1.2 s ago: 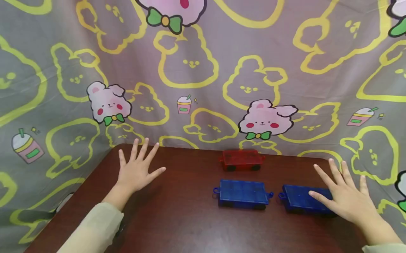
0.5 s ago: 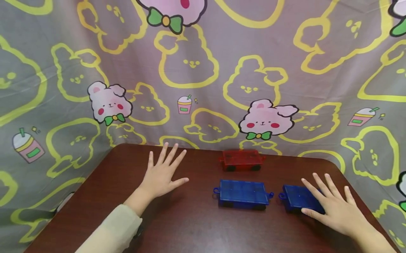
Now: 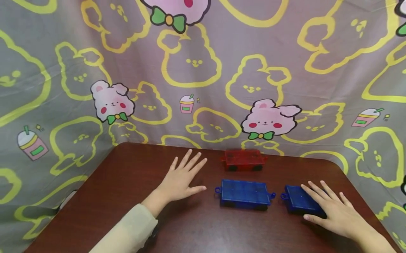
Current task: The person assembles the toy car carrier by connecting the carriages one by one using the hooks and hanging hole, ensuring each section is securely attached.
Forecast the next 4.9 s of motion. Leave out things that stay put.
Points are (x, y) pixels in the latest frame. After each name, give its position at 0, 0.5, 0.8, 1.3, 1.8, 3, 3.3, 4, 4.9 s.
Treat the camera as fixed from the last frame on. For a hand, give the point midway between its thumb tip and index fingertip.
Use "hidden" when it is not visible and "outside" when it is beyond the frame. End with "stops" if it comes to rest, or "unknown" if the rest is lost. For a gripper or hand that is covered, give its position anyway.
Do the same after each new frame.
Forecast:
blue translucent toy carriage: (309, 199) (309, 199) (309, 199) (307, 198) (305, 197) (299, 196) (300, 197) (305, 197) (305, 197)
left hand: (206, 173) (223, 184) (229, 188) (235, 192) (234, 192) (234, 192) (234, 192) (233, 180) (235, 156)
right hand: (301, 199) (300, 200) (301, 201) (300, 202) (299, 200) (292, 198) (292, 199) (286, 195) (257, 191)

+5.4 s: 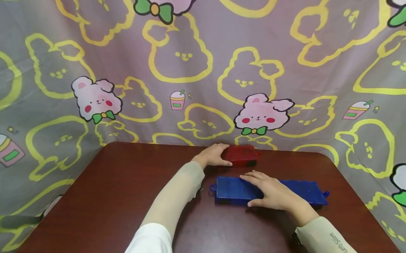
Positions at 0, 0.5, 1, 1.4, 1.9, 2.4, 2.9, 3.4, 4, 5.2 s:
red translucent toy carriage: (239, 155) (239, 155) (236, 154) (227, 155) (210, 154) (198, 159) (188, 169) (184, 178) (182, 188) (181, 189)
left hand: (230, 154) (233, 155) (228, 154) (221, 155) (203, 155) (190, 159) (180, 169) (176, 178) (175, 187) (174, 189)

